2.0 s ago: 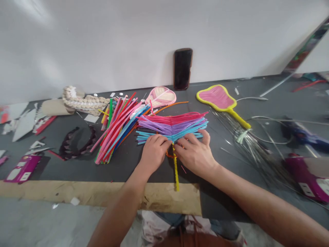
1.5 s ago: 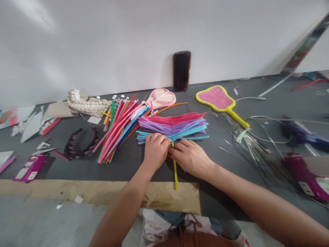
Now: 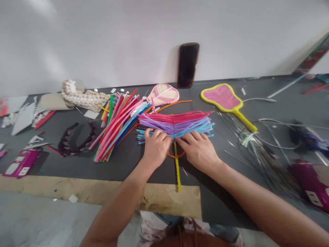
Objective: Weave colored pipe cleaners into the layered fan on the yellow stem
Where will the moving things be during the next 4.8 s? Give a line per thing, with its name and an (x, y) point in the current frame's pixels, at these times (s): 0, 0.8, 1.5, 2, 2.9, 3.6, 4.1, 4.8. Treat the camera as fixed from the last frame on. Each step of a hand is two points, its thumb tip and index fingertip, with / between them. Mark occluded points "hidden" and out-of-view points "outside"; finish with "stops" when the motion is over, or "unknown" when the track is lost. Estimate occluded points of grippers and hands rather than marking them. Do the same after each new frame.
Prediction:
layered red, purple and blue pipe cleaner fan on a yellow stem: (174, 130) (174, 128) (174, 129) (175, 130) (175, 130) (174, 132) (174, 130) (181, 132)
pink fan with yellow rim and handle: (223, 98) (223, 98) (223, 98) (223, 98) (223, 98) (223, 98) (223, 98) (223, 89)
left hand: (171, 139)/(171, 142) (181, 160)/(178, 140) (180, 159)/(177, 138) (174, 149)/(173, 134) (176, 129)/(176, 118) (172, 137)/(175, 125) (175, 134)/(175, 122) (185, 124)/(178, 107)
right hand: (185, 144)/(177, 139) (185, 146)/(179, 141) (181, 145)/(179, 140) (180, 146)/(176, 136) (180, 144)/(175, 134) (168, 127)/(169, 117) (195, 113)/(191, 106) (241, 113)/(237, 103)

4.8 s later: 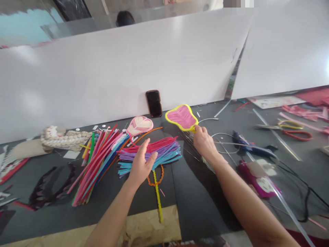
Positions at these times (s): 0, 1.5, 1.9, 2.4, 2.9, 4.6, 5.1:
pink fan with yellow rim and handle: (183, 118) (149, 138) (153, 137) (148, 139) (149, 140) (190, 122) (190, 122)
left hand: (155, 152)/(150, 138) (158, 148)/(158, 145) (164, 158)/(159, 141) (162, 151)/(158, 139) (161, 150)/(157, 140) unknown
right hand: (197, 134)/(194, 127) (172, 162)/(171, 150) (179, 157)/(176, 151) (176, 160)/(171, 155) (175, 161)/(171, 156) (181, 157)/(176, 144) (163, 181)/(163, 161)

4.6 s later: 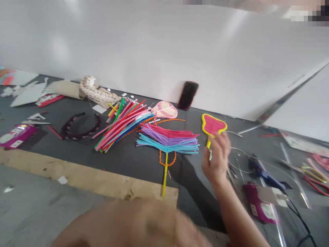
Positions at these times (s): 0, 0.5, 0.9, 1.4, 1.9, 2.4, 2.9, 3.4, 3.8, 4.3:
layered red, purple and blue pipe cleaner fan on a yellow stem: (168, 143) (168, 142) (168, 142) (167, 142) (168, 143) (166, 141) (170, 136) (165, 123) (166, 140) (168, 150)
right hand: (204, 149)/(207, 135) (170, 163)/(175, 147) (174, 159)/(177, 145) (170, 144)/(175, 133) (170, 145)/(175, 134) (190, 138)/(185, 129) (233, 122)/(230, 111) (201, 126)/(191, 119) (193, 140)/(183, 136) (189, 142)/(182, 134)

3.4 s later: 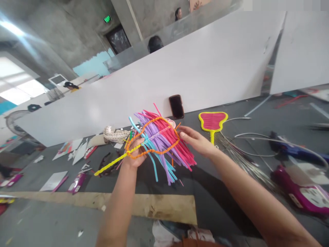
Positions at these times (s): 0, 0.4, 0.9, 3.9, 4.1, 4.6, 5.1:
layered red, purple and blue pipe cleaner fan on a yellow stem: (156, 139) (162, 152) (167, 160) (174, 162) (173, 165) (173, 162) (171, 162)
left hand: (145, 138)/(146, 134) (149, 151)/(154, 150) (158, 160)/(159, 158) (182, 178)/(181, 161) (164, 164)/(172, 155) (171, 169)/(172, 159) (169, 170)/(169, 171)
right hand: (181, 132)/(176, 128) (178, 145)/(174, 145) (178, 148)/(175, 143) (208, 146)/(201, 137) (185, 158)/(175, 149) (176, 173)/(173, 169) (176, 172)/(177, 173)

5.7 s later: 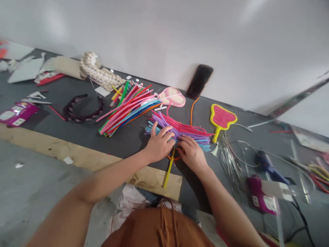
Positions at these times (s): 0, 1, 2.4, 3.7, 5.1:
left hand: (173, 144)/(172, 144) (176, 154)/(171, 152) (175, 139)/(173, 142) (175, 139)/(176, 140) (179, 154)/(174, 155)
right hand: (178, 146)/(176, 145) (178, 142)/(176, 144) (175, 164)/(171, 164) (179, 142)/(180, 141) (179, 139)/(180, 142)

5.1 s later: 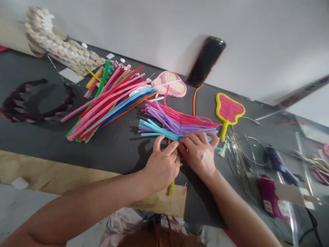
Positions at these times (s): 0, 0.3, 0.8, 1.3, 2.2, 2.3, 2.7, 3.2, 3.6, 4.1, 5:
layered red, purple and blue pipe cleaner fan on a yellow stem: (178, 129) (180, 127) (181, 129) (183, 129) (186, 129) (186, 129) (184, 129) (185, 129) (181, 128) (179, 130) (177, 129)
left hand: (182, 160)/(176, 160) (183, 160)/(178, 158) (174, 142)/(174, 145) (180, 139)/(179, 141) (181, 136)/(183, 139) (180, 135)/(182, 138) (180, 137)/(182, 140) (184, 138)/(179, 141) (177, 139)/(179, 138) (177, 138)/(176, 140) (174, 136)/(174, 140)
right hand: (182, 140)/(182, 143) (183, 140)/(181, 139) (182, 152)/(188, 158) (180, 164)/(182, 170) (189, 168)/(184, 170) (188, 168)/(183, 171) (186, 167)/(181, 170) (186, 167)/(182, 170) (182, 166)/(181, 171) (181, 157)/(176, 153) (189, 149)/(179, 141)

